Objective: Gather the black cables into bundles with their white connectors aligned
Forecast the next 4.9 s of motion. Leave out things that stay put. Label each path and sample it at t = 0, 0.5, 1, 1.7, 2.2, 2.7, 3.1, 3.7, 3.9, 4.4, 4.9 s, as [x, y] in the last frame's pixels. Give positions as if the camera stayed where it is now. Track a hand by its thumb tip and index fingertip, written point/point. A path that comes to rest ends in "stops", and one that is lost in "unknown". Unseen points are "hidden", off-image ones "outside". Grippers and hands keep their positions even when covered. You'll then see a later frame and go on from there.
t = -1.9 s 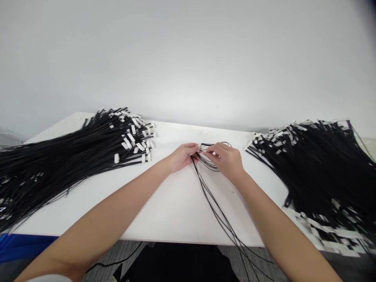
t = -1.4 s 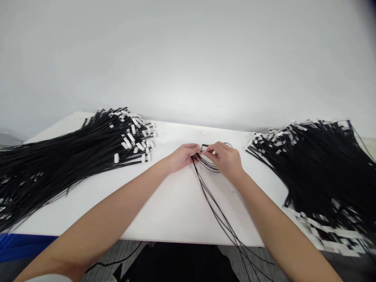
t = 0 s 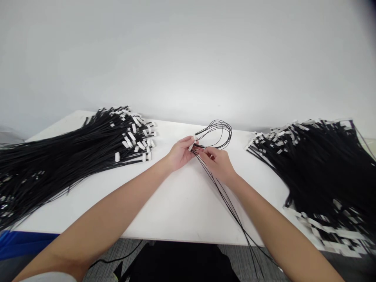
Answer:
black cable bundle with white connectors: [210, 147] [208, 148] [210, 152] [212, 152] [210, 154] [208, 154] [208, 158] [205, 157] [208, 145] stops
right hand: [201, 153]/[205, 161] [212, 150]/[213, 152] [225, 142]/[221, 144] [270, 118]/[260, 118] [218, 143]/[218, 144] [217, 144]/[215, 146] [212, 148]/[209, 149] [210, 150]/[205, 150] [206, 156]/[202, 160] [206, 160]/[198, 164] [203, 166]/[201, 169]

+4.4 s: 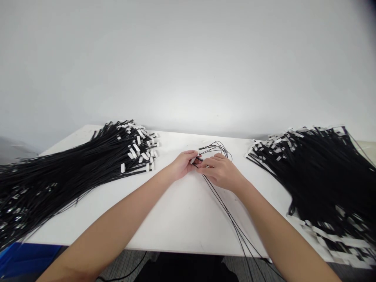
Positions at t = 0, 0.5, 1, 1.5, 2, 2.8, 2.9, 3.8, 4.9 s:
black cable bundle with white connectors: [209, 155] [210, 155] [211, 157] [213, 164] [212, 163] [212, 163] [212, 163] [208, 166] [211, 158]
right hand: [208, 169]/[200, 173] [204, 175]/[202, 177] [208, 167]/[203, 171] [258, 133]/[255, 135] [218, 152]/[223, 157] [217, 154]/[223, 159] [217, 154]/[222, 159] [210, 159]/[208, 161] [209, 172]/[208, 175]

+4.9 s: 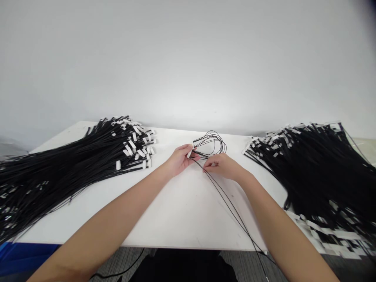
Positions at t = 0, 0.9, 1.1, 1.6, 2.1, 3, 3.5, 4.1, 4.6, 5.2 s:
black cable bundle with white connectors: [208, 154] [207, 155] [209, 153] [211, 154] [208, 154] [206, 159] [205, 160] [205, 146] [209, 149] [208, 147]
left hand: [193, 146]/[194, 148] [195, 147]/[196, 149] [195, 146]/[196, 148] [195, 146]/[196, 149] [196, 146]/[197, 149] [199, 149]/[200, 152] [199, 150]/[200, 153] [191, 144]/[192, 146] [194, 146]/[195, 148] [194, 145]/[195, 148]
right hand: [206, 169]/[205, 172] [212, 157]/[212, 156] [233, 138]/[229, 140] [261, 125]/[255, 124] [215, 151]/[215, 152] [209, 154]/[207, 156] [208, 155]/[207, 156] [210, 160]/[199, 163] [227, 139]/[224, 140] [236, 134]/[236, 137]

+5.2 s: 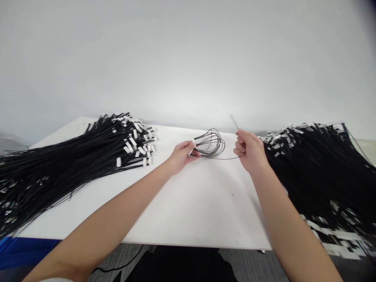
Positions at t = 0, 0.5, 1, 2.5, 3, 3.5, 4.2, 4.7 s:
black cable bundle with white connectors: [210, 146] [208, 144] [210, 144] [217, 158] [214, 149] [374, 108] [322, 153] hidden
left hand: [195, 143]/[196, 146] [195, 143]/[196, 146] [196, 144]/[197, 146] [197, 146]/[197, 147] [188, 141]/[188, 142] [203, 153]/[200, 150] [205, 159]/[200, 152] [205, 159]/[201, 152]
right hand: [238, 133]/[238, 136] [214, 150]/[216, 154] [214, 150]/[217, 154] [243, 131]/[232, 138] [256, 132]/[235, 133] [356, 116]/[341, 131] [314, 155]/[314, 157] [353, 143]/[358, 139]

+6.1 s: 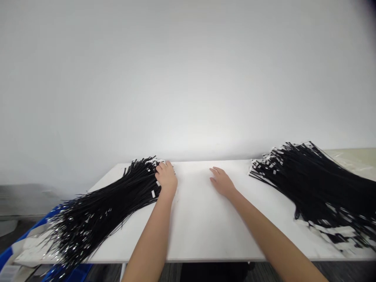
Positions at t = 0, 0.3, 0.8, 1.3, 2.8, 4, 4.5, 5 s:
black cable bundle with loose ends: hidden hidden hidden hidden [231, 191] [229, 199] stops
small white connector: hidden hidden hidden hidden hidden [174, 180] [150, 152] [121, 119]
left hand: [168, 171]/[168, 167] [167, 167]/[162, 163] [151, 169]/[148, 167] [148, 170]/[150, 165] [219, 192]/[215, 181] [173, 185]/[172, 181] unknown
right hand: [213, 178]/[211, 169] [215, 179]/[213, 170] [215, 179]/[214, 171] [215, 179]/[213, 172] [228, 162]/[227, 166] stops

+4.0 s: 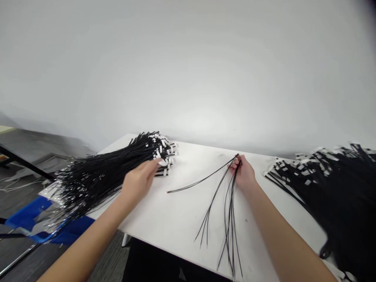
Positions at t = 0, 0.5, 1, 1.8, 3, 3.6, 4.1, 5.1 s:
black cable bundle with loose ends: [226, 196] [225, 196] [225, 196] [211, 199] [206, 209] [207, 205] [208, 207] [210, 205]
small white connector: [162, 162] [133, 125] [96, 75] [214, 159] [206, 165] [211, 167] [214, 169] [215, 168]
right hand: [241, 154]/[238, 157] [241, 155]/[237, 156] [240, 155]/[236, 156] [218, 161]/[215, 164] [221, 171]/[219, 163] [222, 173]/[220, 166] [215, 175]/[214, 182] [221, 169]/[221, 173]

